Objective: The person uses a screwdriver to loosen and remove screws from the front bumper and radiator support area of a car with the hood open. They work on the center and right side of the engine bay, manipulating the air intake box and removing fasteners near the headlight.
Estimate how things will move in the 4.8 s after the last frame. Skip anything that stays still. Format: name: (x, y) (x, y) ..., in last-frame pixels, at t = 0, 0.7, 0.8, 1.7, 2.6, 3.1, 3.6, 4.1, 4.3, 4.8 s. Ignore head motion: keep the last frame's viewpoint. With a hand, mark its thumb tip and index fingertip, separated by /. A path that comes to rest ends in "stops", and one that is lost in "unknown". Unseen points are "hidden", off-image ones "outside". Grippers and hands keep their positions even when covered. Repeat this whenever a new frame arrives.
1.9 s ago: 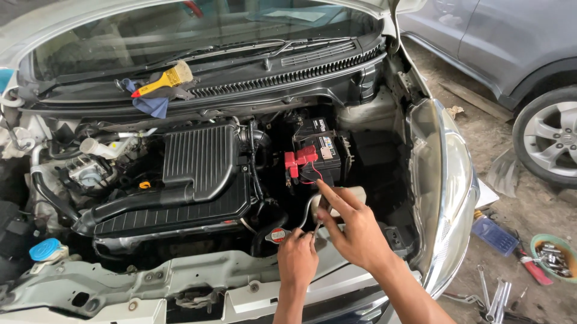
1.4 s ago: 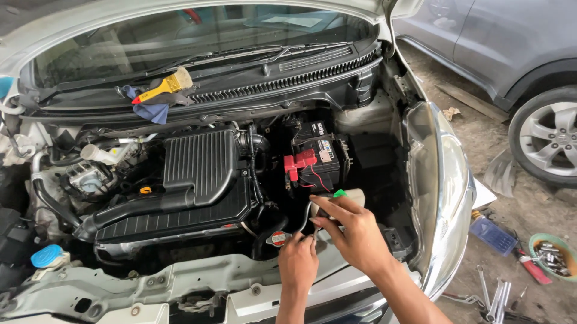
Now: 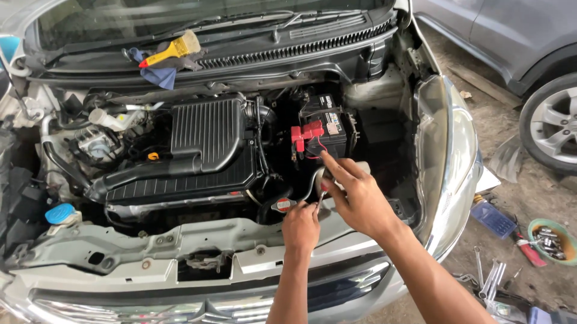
red and black handled screwdriver: (323, 191) (321, 189) (316, 180) (217, 94) (212, 89) (210, 96) (209, 91) (214, 93) stops
left hand: (317, 211)/(317, 206) (315, 212)/(314, 209) (316, 208)/(315, 203) (239, 130)/(239, 130) (235, 130)/(238, 130) stops
right hand: (326, 181)/(321, 154) (321, 174)/(319, 156) (315, 163)/(312, 145) (222, 89)/(221, 74) (215, 86)/(213, 71) (211, 93)/(207, 82) (211, 86)/(207, 73) (219, 89)/(212, 78) stops

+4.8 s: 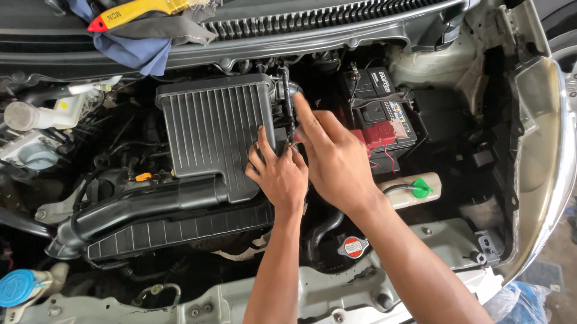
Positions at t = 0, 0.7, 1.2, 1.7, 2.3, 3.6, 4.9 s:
red and black handled screwdriver: (298, 137) (301, 140) (300, 140) (301, 138) (312, 143) outside outside
left hand: (289, 150)/(289, 148) (288, 152)/(290, 149) (288, 148)/(290, 148) (291, 150)/(292, 150) (290, 151)/(292, 151) (525, 270)/(512, 262) (465, 245)/(466, 242)
right hand: (303, 132)/(296, 99) (304, 130)/(302, 96) (305, 135)/(298, 114) (301, 136)/(305, 97) (302, 147)/(314, 112) outside outside

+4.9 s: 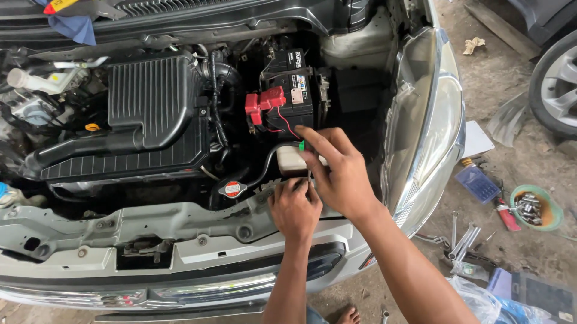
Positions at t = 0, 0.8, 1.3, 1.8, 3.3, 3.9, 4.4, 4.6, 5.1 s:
red and black handled screwdriver: (309, 162) (314, 172) (321, 176) (315, 181) (415, 208) (414, 210) (402, 213) (398, 216) (390, 216)
left hand: (307, 184)/(309, 182) (308, 187)/(308, 183) (308, 189)/(308, 184) (308, 189)/(309, 184) (368, 206)/(365, 199) (372, 207)/(366, 205) (369, 209)/(366, 207) stops
right hand: (303, 150)/(298, 128) (316, 142)/(307, 120) (317, 154)/(314, 140) (311, 161)/(308, 142) (425, 196)/(429, 165) (416, 199)/(422, 169) (397, 195)/(405, 165) (394, 191)/(392, 163) (383, 192)/(387, 169)

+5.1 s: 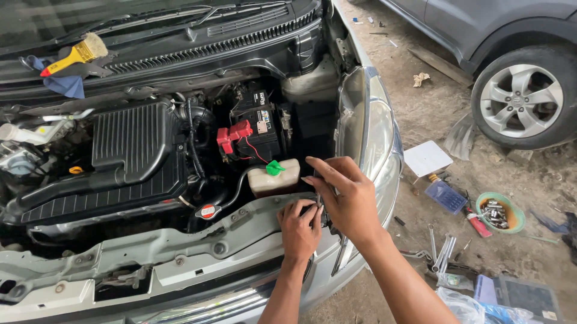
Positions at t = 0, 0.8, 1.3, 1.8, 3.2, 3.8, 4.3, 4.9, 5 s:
red and black handled screwdriver: (319, 193) (317, 193) (320, 195) (318, 196) (337, 298) (338, 291) (328, 290) (335, 287) (337, 286)
left hand: (321, 207)/(320, 206) (317, 207)/(318, 205) (316, 208)/(318, 207) (317, 207)/(318, 206) (320, 239)/(321, 243) (323, 238)/(320, 240) stops
right hand: (313, 176)/(310, 157) (315, 170)/(309, 151) (314, 177)/(314, 157) (317, 178)/(312, 157) (337, 310)/(336, 303) (349, 295)/(336, 300) (318, 304)/(330, 303) (335, 296)/(331, 301) (342, 295)/(331, 298)

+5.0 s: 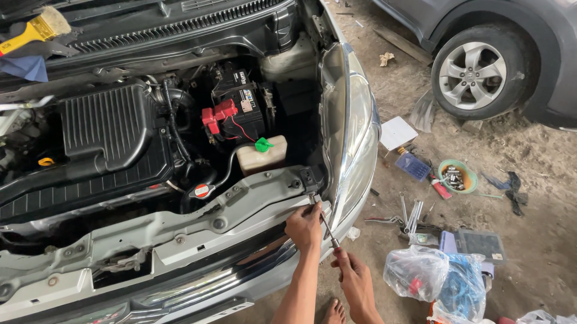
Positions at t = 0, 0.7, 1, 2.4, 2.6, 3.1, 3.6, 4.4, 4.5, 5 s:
red and black handled screwdriver: (335, 244) (331, 249) (330, 248) (338, 250) (339, 250) (345, 249) (352, 245) (393, 144) (392, 128) (394, 27)
left hand: (319, 203)/(318, 206) (320, 203)/(321, 209) (320, 203)/(318, 206) (323, 201)/(322, 208) (322, 202)/(321, 207) (324, 203)/(320, 206) (329, 203)/(326, 206) (344, 147)/(337, 140) (340, 132)/(338, 128) (350, 62)/(348, 58)
right hand: (342, 250)/(331, 255) (329, 256)/(334, 263) (327, 253)/(332, 256) (339, 261)/(339, 262) (337, 260)/(341, 254) (340, 259)/(349, 258) (355, 266)/(354, 252) (411, 146)/(411, 143) (409, 129)/(409, 125) (404, 20)/(406, 11)

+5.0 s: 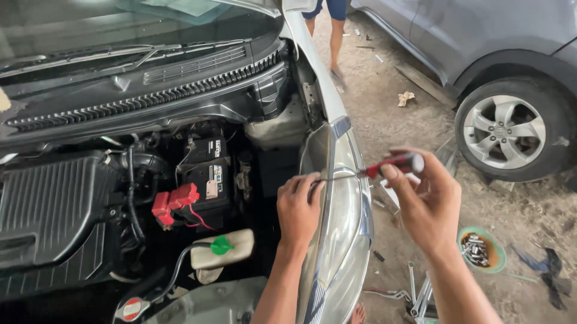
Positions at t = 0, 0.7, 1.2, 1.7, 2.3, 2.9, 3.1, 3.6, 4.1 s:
red and black handled screwdriver: (370, 172) (340, 62) (338, 59) (336, 57) (331, 50) (332, 60) (333, 56) (333, 59) (332, 61)
left hand: (321, 182)/(318, 177) (322, 104)/(320, 101) stops
right hand: (383, 170)/(390, 151) (344, 53)/(352, 34) (337, 50)/(348, 24) (333, 54)/(337, 26) (333, 41)/(327, 19) (324, 47)/(329, 23) (336, 38)/(330, 18) (327, 44)/(329, 24) (325, 47)/(325, 28)

